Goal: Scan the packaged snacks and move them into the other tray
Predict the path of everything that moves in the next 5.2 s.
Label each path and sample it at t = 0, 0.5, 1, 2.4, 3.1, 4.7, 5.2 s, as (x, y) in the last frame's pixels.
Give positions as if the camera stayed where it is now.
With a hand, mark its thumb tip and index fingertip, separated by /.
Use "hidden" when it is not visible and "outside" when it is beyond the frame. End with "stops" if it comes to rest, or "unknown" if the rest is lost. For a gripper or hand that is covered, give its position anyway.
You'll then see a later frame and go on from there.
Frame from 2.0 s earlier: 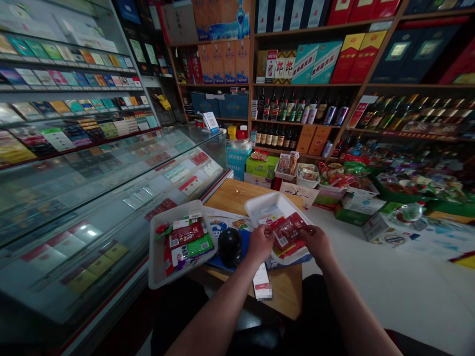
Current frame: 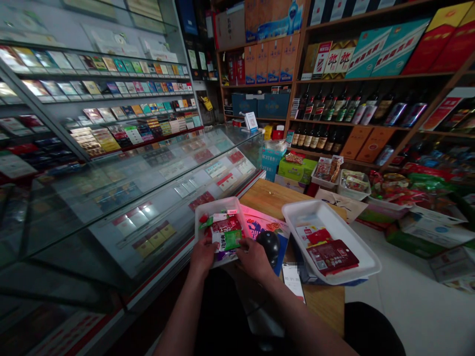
green and white snack packet: (227, 240) (222, 225) (238, 218) (261, 219) (308, 223) stops
left hand: (218, 242)/(218, 242) (213, 227)/(209, 227) (226, 220)/(223, 219) (248, 219)/(245, 221) (293, 223)/(295, 226) (219, 231)/(218, 228) (215, 233)/(214, 231)
right hand: (239, 249)/(237, 243) (243, 219)/(241, 211) (258, 214)/(254, 207) (281, 215)/(275, 213) (328, 215)/(323, 212) (248, 220)/(245, 219) (230, 228)/(231, 225)

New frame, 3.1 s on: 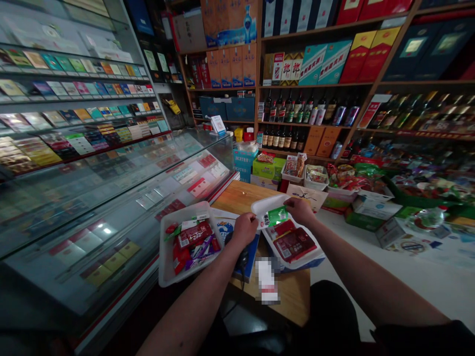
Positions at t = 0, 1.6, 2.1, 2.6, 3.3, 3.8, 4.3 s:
dark red snack packet: (194, 235) (192, 236) (190, 236) (189, 238) (219, 219) (233, 220) (240, 220)
left hand: (257, 220)/(259, 222) (184, 240)/(183, 238) (180, 244)/(180, 242) (179, 243)/(177, 243) (205, 224)/(205, 224) (220, 222)/(220, 222) (225, 222)/(226, 223)
right hand: (288, 208)/(284, 206) (214, 224)/(211, 224) (198, 235)/(199, 232) unknown

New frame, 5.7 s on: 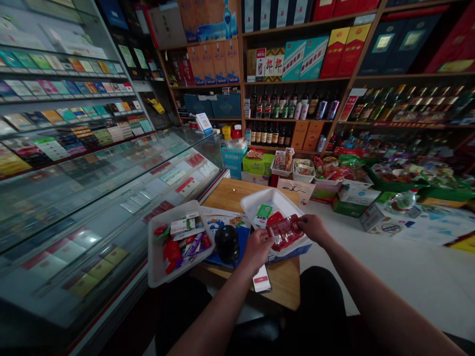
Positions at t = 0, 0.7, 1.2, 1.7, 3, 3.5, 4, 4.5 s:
black round barcode scanner: (226, 241) (226, 241) (226, 241) (226, 241) (225, 240) (226, 233) (226, 231) (225, 228)
small white plastic tray: (180, 241) (180, 241) (180, 241) (181, 242) (176, 250) stops
left hand: (275, 238)/(271, 233) (271, 252)/(268, 246) (255, 265)/(255, 260) (156, 272)/(152, 272) (161, 285)/(160, 281) (166, 280)/(166, 276) (174, 274)/(174, 269) (171, 279)/(172, 278)
right hand: (300, 224)/(297, 225) (292, 260)/(292, 264) (281, 289)/(280, 295) (254, 293)/(251, 297) (225, 258)/(237, 240) (229, 250)/(237, 233) (229, 250)/(236, 233) (234, 257)/(239, 235)

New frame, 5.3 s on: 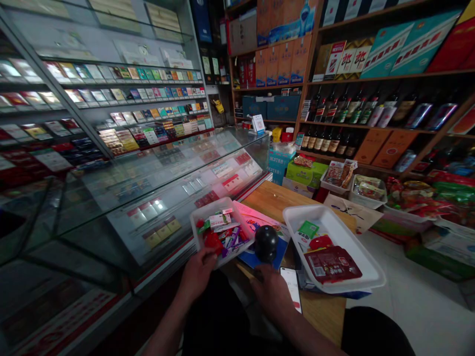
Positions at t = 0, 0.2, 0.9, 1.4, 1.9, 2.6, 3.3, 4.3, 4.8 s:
purple snack stick: (231, 238) (231, 238) (229, 231) (242, 219) (255, 214) (263, 212) (271, 216) (283, 212) (317, 229)
left hand: (219, 255)/(219, 253) (225, 249)/(224, 251) (215, 237)/(214, 240) (228, 222)/(226, 221) (238, 220)/(236, 216) (248, 215)/(248, 216) (253, 218)/(255, 218) (266, 215)/(269, 217) (304, 237)/(306, 242)
right hand: (256, 281)/(254, 272) (245, 265)/(242, 260) (250, 221)/(247, 220) (259, 213)/(258, 216) (272, 211)/(267, 208) (278, 208)/(276, 210) (287, 212)/(284, 212) (299, 207)/(296, 209) (328, 218)/(323, 220)

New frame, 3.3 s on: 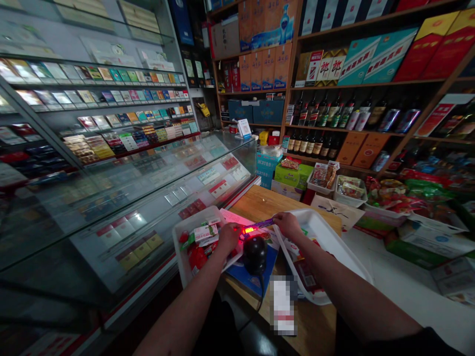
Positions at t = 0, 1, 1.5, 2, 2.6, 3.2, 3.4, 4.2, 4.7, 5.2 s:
purple snack stick: (259, 225) (270, 221) (305, 237) (302, 244) stops
green and white snack packet: (190, 241) (190, 241) (190, 241) (190, 241) (190, 241) (190, 241) (190, 241) (191, 249) (194, 250) (219, 232)
left hand: (240, 229)/(243, 228) (254, 225)/(257, 228) (293, 248)/(295, 252) unknown
right hand: (275, 220)/(272, 220) (287, 214)/(284, 217) (315, 224)/(311, 226) (323, 230)/(321, 234) (278, 220)/(276, 222) (235, 235)/(232, 238) (224, 241)/(221, 244) (193, 244)/(193, 245) (202, 238)/(204, 234) (230, 222)/(228, 219)

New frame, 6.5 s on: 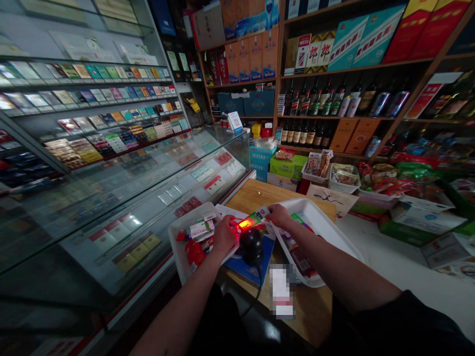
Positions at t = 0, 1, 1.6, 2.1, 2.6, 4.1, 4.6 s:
green and white snack packet: (252, 221) (254, 219) (271, 208) (297, 224) (298, 239) stops
left hand: (235, 227)/(236, 219) (236, 225)/(238, 218) (255, 216)/(255, 209) (282, 230)/(284, 224) (293, 244)/(292, 240) (197, 249)/(199, 240) (200, 248)/(203, 244)
right hand: (268, 217)/(266, 216) (271, 215)/(269, 216) (287, 205)/(284, 206) (314, 217)/(309, 214) (317, 224)/(316, 223) (211, 242)/(212, 235) (213, 231)/(211, 234)

